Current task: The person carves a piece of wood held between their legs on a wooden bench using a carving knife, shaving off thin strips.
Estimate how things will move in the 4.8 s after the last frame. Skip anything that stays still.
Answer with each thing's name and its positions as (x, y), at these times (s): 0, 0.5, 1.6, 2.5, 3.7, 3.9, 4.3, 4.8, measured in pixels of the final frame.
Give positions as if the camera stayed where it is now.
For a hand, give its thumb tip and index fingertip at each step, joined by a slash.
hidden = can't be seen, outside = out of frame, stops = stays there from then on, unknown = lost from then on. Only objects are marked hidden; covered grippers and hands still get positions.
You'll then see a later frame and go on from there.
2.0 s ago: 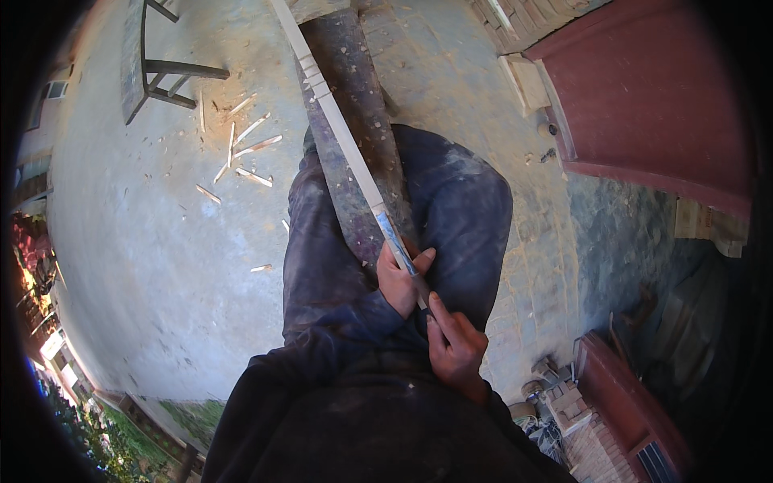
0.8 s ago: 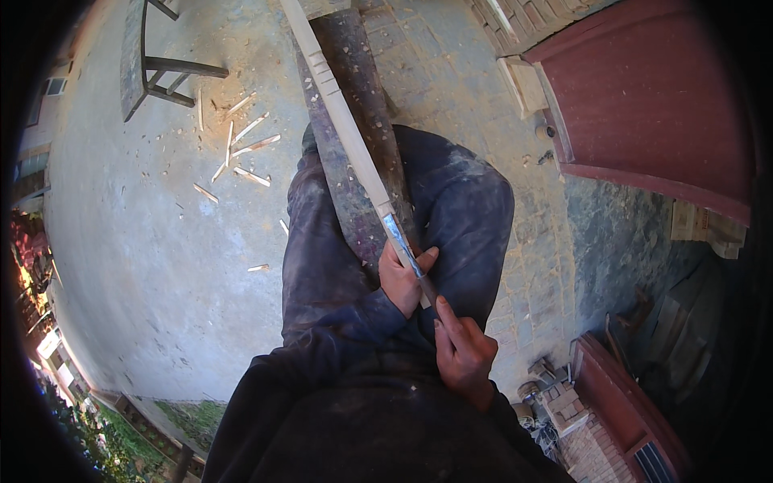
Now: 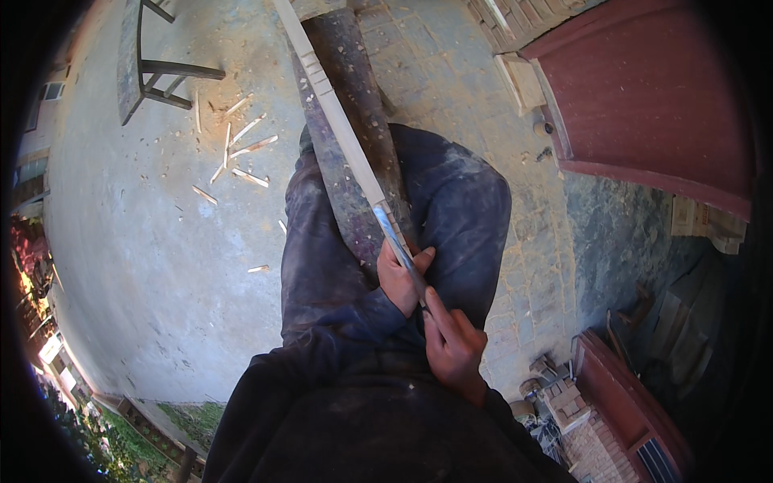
carving chisel with dark handle: (409, 264) (413, 268) (418, 269) (412, 272) (421, 287) stops
right hand: (430, 314)/(430, 288) (434, 322)/(437, 293) (440, 325)/(444, 298) (431, 322)/(438, 290) (432, 323)/(435, 296) stops

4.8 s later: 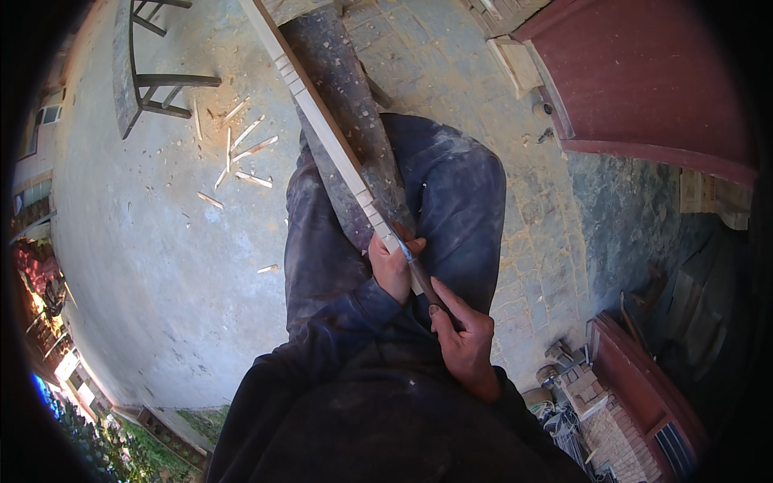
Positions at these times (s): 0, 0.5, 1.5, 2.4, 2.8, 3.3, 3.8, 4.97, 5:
carving chisel with dark handle: (419, 272) (421, 273) (428, 255) (412, 255) (411, 255) (409, 254) (403, 247) stops
left hand: (418, 241)/(401, 244) (417, 241)/(400, 245) (419, 238)/(408, 240) (427, 233)/(414, 236) stops
right hand: (433, 310)/(434, 282) (437, 310)/(438, 281) (442, 293)/(447, 262) (439, 305)/(437, 283) (439, 302)/(436, 281) (436, 306)/(433, 279) (426, 298)/(426, 269) stops

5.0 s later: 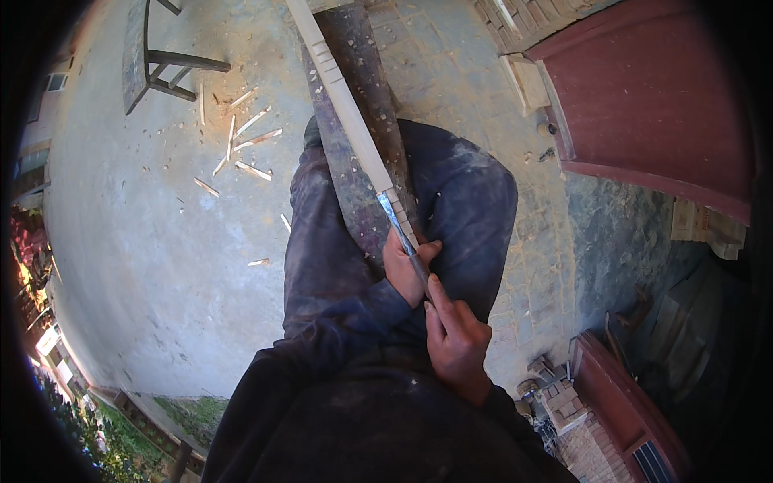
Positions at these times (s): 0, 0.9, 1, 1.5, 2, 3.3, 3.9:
carving chisel with dark handle: (412, 254) (418, 258) (418, 257) (436, 253) (419, 263) (424, 274) (425, 269)
right hand: (431, 306)/(435, 277) (439, 314)/(446, 280) (437, 314)/(445, 281) (447, 308)/(460, 279) (438, 313)/(442, 285) (438, 312)/(445, 284) (439, 309)/(446, 280)

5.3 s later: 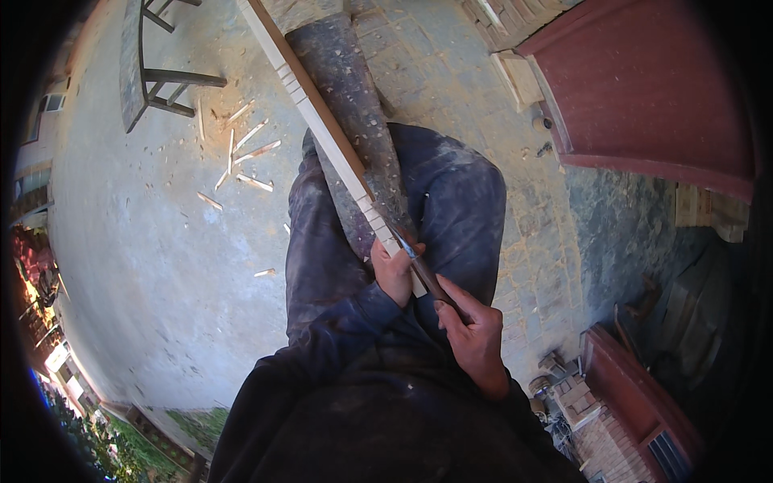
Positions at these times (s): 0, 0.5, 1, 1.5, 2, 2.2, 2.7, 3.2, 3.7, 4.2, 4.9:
long pale notched wooden board: (326, 135) (329, 138) (332, 134) (336, 132) (338, 132) (341, 133) (337, 131) (335, 127) (339, 128) (336, 131) (299, 115)
carving chisel with dark handle: (423, 268) (425, 269) (423, 259) (424, 262) (421, 256) (426, 249) (421, 245) (422, 244) (423, 248) (419, 253) (452, 229)
left hand: (416, 245)/(401, 247) (414, 245)/(403, 248) (418, 244)/(411, 241) (425, 246)/(410, 243) (428, 246)/(415, 243) (425, 243)/(415, 236) (426, 241)/(415, 238) (423, 233)/(414, 229) (429, 233)/(417, 228) (430, 238)/(416, 232) (376, 219)/(388, 239)
right hand: (439, 305)/(441, 278) (442, 306)/(444, 278) (440, 294)/(441, 267) (443, 303)/(447, 274) (440, 297)/(444, 266) (449, 300)/(454, 268) (452, 297)/(455, 264) (448, 290)/(447, 256) (451, 293)/(452, 260) (444, 296)/(446, 265) (468, 283)/(468, 269)

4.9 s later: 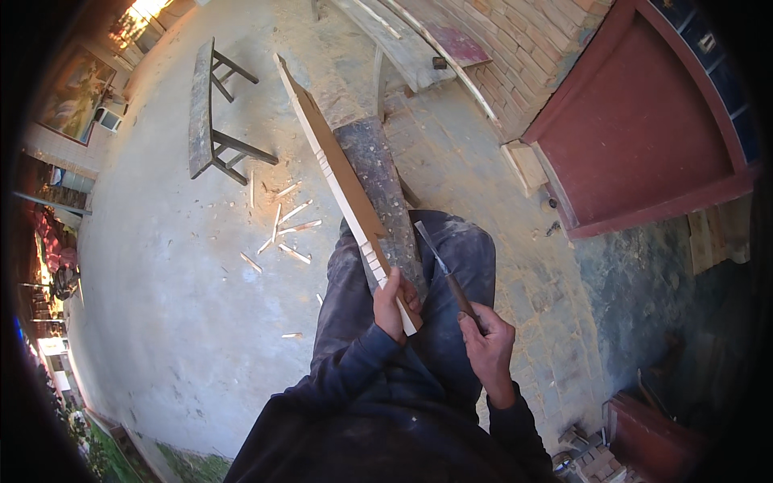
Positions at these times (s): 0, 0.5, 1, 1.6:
long pale notched wooden board: (345, 191) (346, 217) (348, 233) (332, 239)
carving chisel with dark handle: (448, 275) (426, 282) (416, 266) (410, 270)
left hand: (394, 269)/(402, 286) (405, 289)/(404, 284) (382, 295)/(381, 303) (374, 316)/(371, 325)
right hand: (461, 316)/(462, 307) (442, 315)/(444, 307) (428, 298)/(430, 304) (421, 301)/(423, 302)

